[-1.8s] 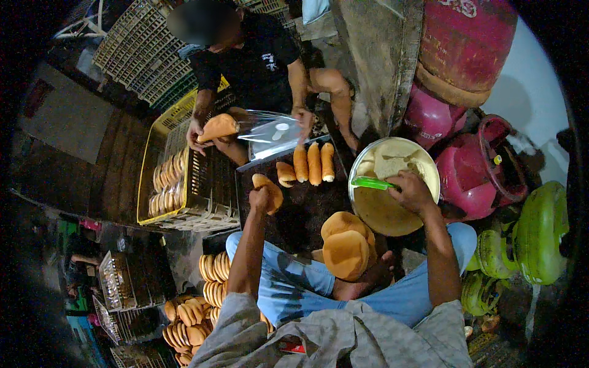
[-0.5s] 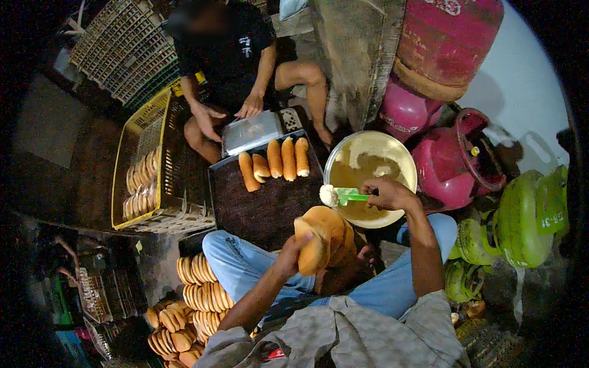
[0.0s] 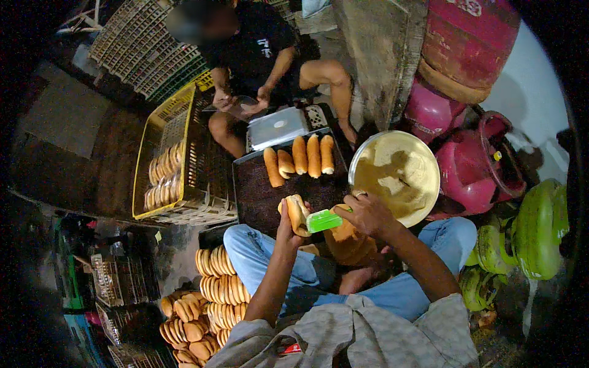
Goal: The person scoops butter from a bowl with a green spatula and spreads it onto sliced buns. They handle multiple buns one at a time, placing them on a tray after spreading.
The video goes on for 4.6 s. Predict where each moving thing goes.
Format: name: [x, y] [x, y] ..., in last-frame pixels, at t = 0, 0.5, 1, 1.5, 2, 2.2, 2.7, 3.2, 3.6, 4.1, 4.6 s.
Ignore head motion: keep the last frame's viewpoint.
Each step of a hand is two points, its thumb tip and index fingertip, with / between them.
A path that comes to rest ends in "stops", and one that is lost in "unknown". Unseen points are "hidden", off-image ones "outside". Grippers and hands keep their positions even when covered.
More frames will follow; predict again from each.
green spatula: [327, 219] [359, 178] [370, 177] [405, 178] [376, 197] [350, 198] [335, 217] [357, 186] [379, 174] [401, 180] [379, 210]
sliced bun: [296, 215] [285, 198] [269, 190] [274, 167] [274, 167] [274, 167] [274, 167] [274, 167] [274, 167] [274, 167] hidden
sliced bun: [348, 241] [348, 241] [348, 241] [352, 231] [318, 204] [318, 218] [298, 214] [296, 212] [268, 185] [274, 166] [274, 166]
sliced bun: hidden hidden hidden hidden [352, 237] [352, 237] [352, 237] [352, 237] [352, 237] [353, 233] [325, 218]
left hand: [282, 199]/[299, 196] [292, 204]/[288, 191] [268, 188]/[271, 185] [354, 256]/[351, 210] [332, 215]/[316, 197] [292, 196]/[323, 198] [281, 195]/[299, 198] [301, 213]/[302, 201] [264, 179]/[266, 180] [355, 255]/[362, 214] [336, 231]/[321, 210]
right hand: [351, 219]/[336, 210] [380, 186]/[375, 174] [389, 185]/[388, 175] [399, 197]/[399, 194] [385, 202]/[392, 195] [368, 203]/[367, 199] [353, 213]/[346, 206] [377, 193]/[374, 182] [396, 185]/[394, 177] [398, 194]/[399, 194] [393, 207]/[398, 206]

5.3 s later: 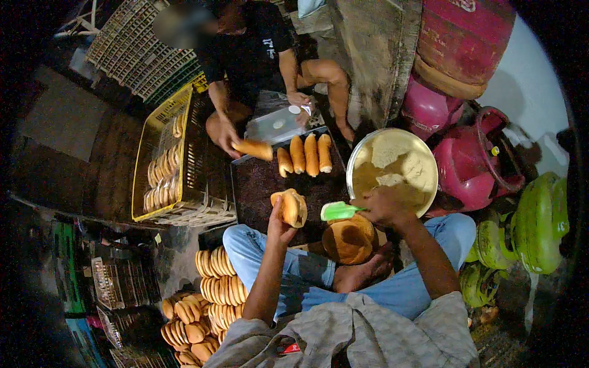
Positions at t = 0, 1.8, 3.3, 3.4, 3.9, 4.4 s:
green spatula: [341, 211] [366, 197] [358, 180] [362, 176] [387, 193] [392, 206]
sliced bun: [291, 208] [271, 168] [271, 168] [271, 168] hidden hidden
sliced bun: [348, 240] [338, 242] [303, 201] [283, 201] [268, 164] [268, 164]
left hand: [280, 199]/[291, 195] [337, 222]/[348, 221] [300, 206]/[299, 195] [286, 198]/[288, 192] [330, 205]/[319, 185] [349, 236]/[353, 214]
right hand: [357, 216]/[352, 202] [389, 204]/[385, 199] [383, 185]/[375, 173] [386, 182]/[381, 171] [400, 194]/[389, 183] [401, 204]/[397, 197]

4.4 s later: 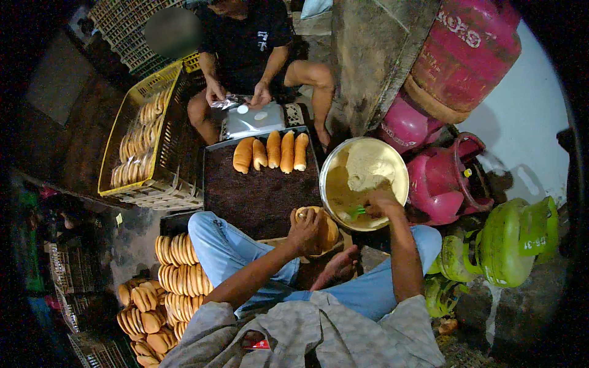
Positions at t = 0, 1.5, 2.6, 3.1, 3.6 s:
green spatula: [360, 212] [291, 223] [351, 178] [338, 186] [325, 194]
sliced bun: [318, 228] [265, 220] [240, 178] [248, 159] [248, 159]
sliced bun: hidden [316, 233] [316, 233] [322, 232] [292, 201]
left hand: [314, 236]/[320, 215] [254, 200]/[270, 204] [250, 173]/[244, 171] [313, 228]/[322, 210] [283, 188]/[297, 191]
right hand: [369, 211]/[365, 204] [313, 220]/[304, 212] [367, 190]/[365, 181] [363, 209]/[362, 204] [346, 204]/[341, 199]

